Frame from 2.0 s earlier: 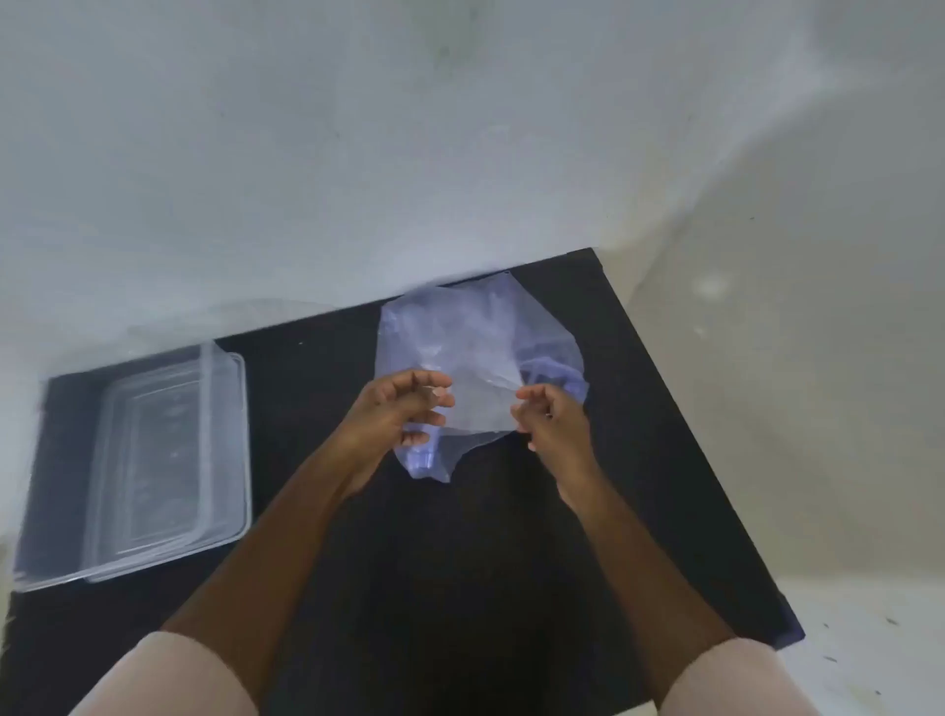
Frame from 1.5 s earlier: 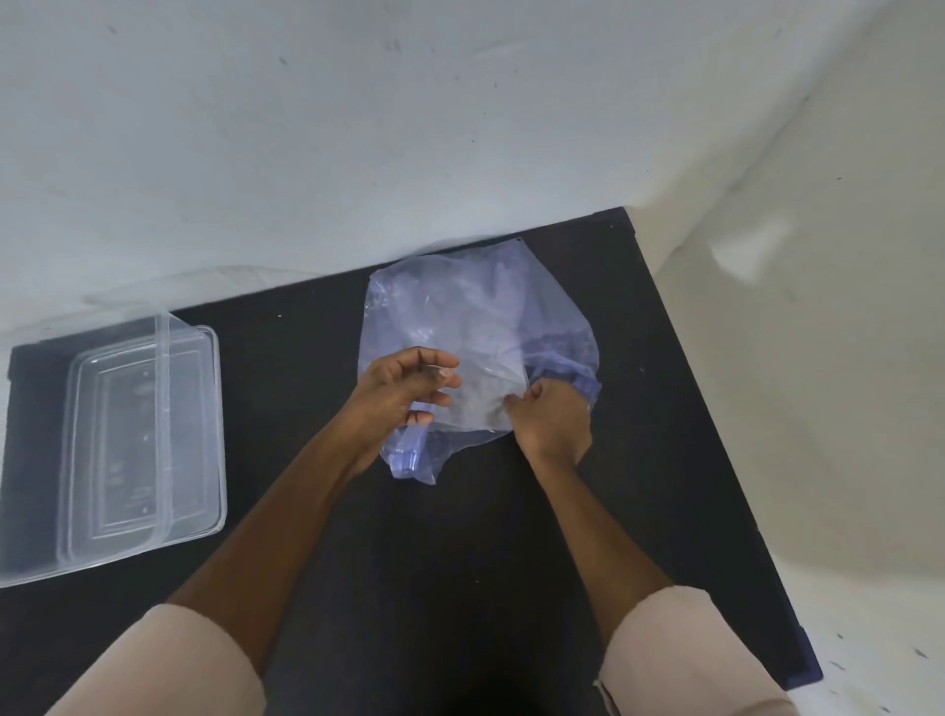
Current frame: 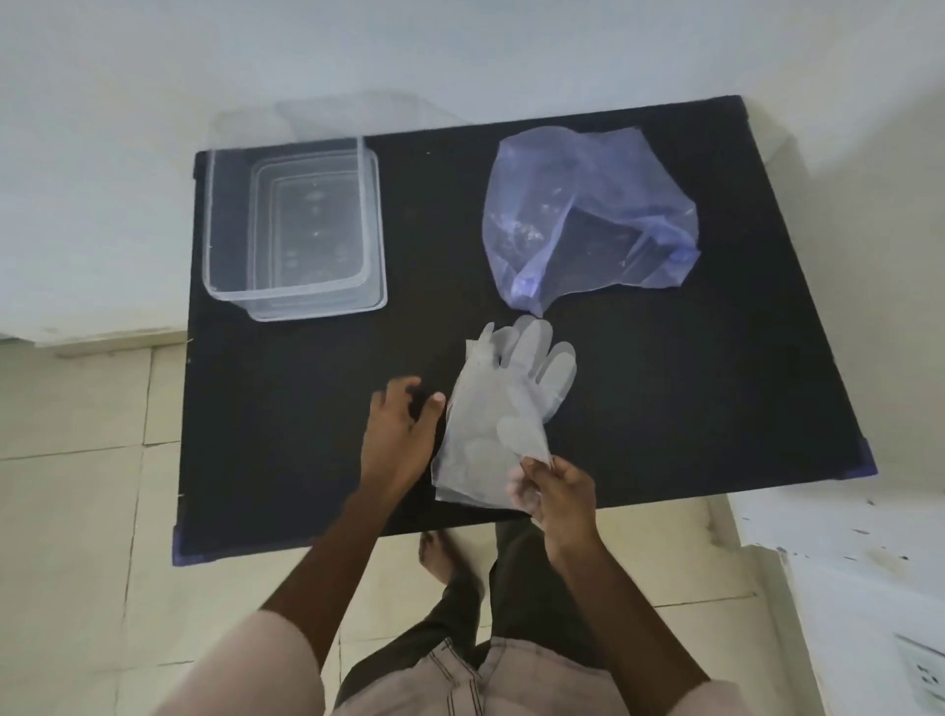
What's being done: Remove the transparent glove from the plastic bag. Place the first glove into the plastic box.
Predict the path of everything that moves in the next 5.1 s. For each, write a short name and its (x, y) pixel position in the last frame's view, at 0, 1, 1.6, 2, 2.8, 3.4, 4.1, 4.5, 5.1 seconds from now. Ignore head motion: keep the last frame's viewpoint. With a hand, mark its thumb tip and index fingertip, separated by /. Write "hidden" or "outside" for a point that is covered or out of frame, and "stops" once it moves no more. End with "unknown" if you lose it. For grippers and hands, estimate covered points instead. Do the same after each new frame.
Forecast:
transparent plastic glove: (502, 421) (468, 432) (470, 419) (466, 422) (497, 417) (547, 383) (531, 282) (515, 269) (510, 280)
transparent plastic glove: (493, 421) (456, 434) (458, 423) (458, 423) (462, 446) (469, 435) stops
left hand: (438, 399)/(421, 385) (405, 462)/(416, 481) (359, 458)/(415, 489) (410, 485)/(416, 502) (413, 488)/(396, 494) (530, 365)/(526, 348) (477, 230)/(474, 221) (454, 170)/(454, 183) (446, 145)/(450, 161)
right hand: (523, 459)/(517, 464) (555, 426)/(581, 426) (404, 487)/(431, 474) (433, 474)/(429, 494) (491, 389)/(492, 403) (536, 298)/(529, 317) (604, 199)/(587, 206) (567, 158)/(558, 163) (604, 106)/(586, 121)

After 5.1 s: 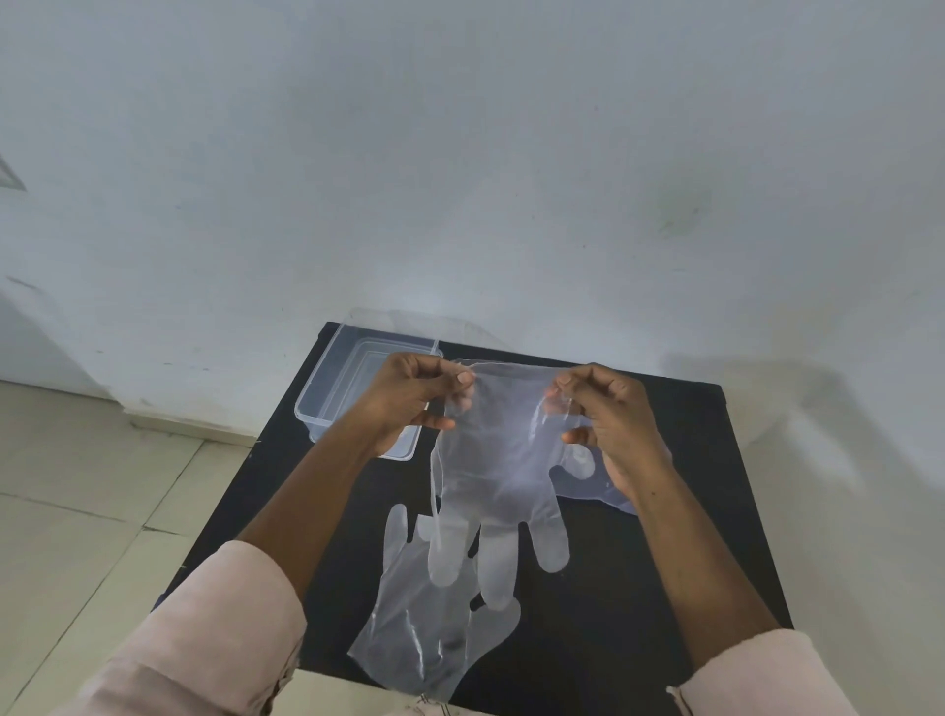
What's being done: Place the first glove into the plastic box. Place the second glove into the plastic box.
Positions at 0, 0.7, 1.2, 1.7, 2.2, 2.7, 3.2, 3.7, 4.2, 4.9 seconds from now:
transparent plastic glove: (499, 465) (464, 443) (384, 366) (369, 258) (374, 341) (373, 369) (370, 393) stops
transparent plastic glove: (428, 617) (428, 617) (428, 617) (428, 617) (428, 617) (428, 617) (428, 617) (428, 617) (428, 617) (438, 597)
left hand: (472, 376)/(473, 383) (430, 363)/(434, 374) (360, 299)/(363, 307) (340, 221)/(345, 225) (337, 368)/(340, 373) (334, 396)/(333, 400) (333, 402)/(332, 398) (347, 350)/(349, 336) (399, 511)/(412, 509) (361, 628)/(370, 626)
right hand: (564, 380)/(555, 384) (520, 368)/(513, 375) (432, 301)/(425, 304) (414, 228)/(408, 233) (393, 380)/(394, 381) (387, 408)/(391, 413) (387, 406)/(393, 418) (395, 368)/(400, 359) (437, 522)/(429, 514) (431, 693)/outside

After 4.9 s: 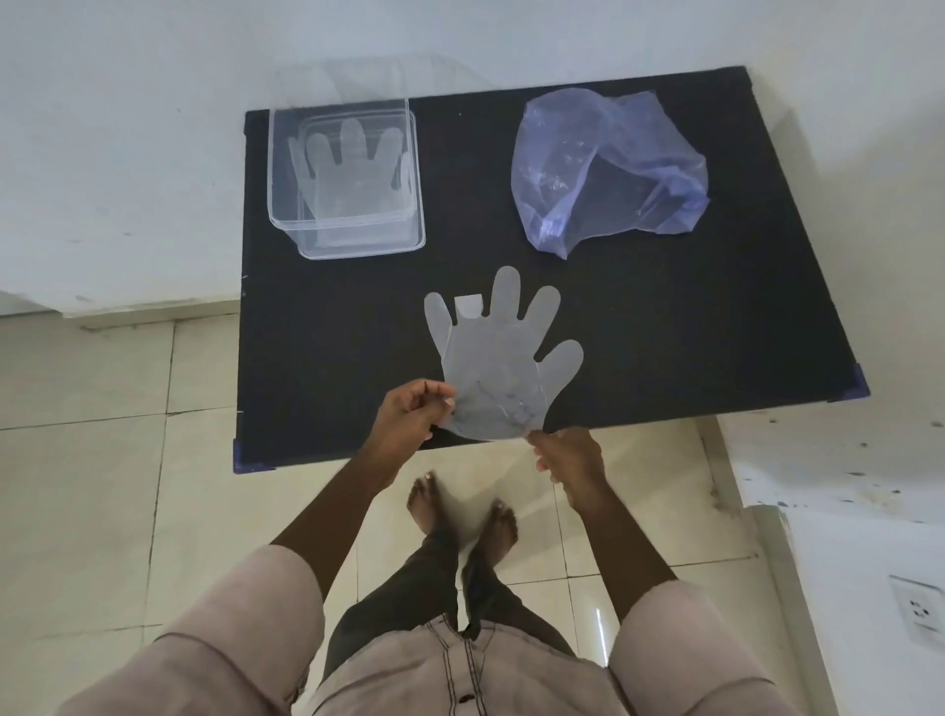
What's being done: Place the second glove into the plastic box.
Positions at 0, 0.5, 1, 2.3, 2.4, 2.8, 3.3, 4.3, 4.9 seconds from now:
transparent plastic glove: (496, 366) (496, 359) (498, 353) (365, 157) (344, 126) outside (348, 103) (345, 156) (356, 168)
left hand: (448, 400)/(456, 396) (461, 439)/(455, 405) (461, 392)/(458, 395) (272, 33)/(276, 26) outside outside (302, 134)/(304, 141) (324, 198)/(310, 197) (343, 202)/(346, 195)
right hand: (526, 431)/(538, 455) (535, 412)/(528, 416) (523, 428)/(548, 384) (388, 10)/(374, 11) outside outside (384, 130)/(384, 138) (372, 193)/(389, 183) (334, 143)/(328, 148)

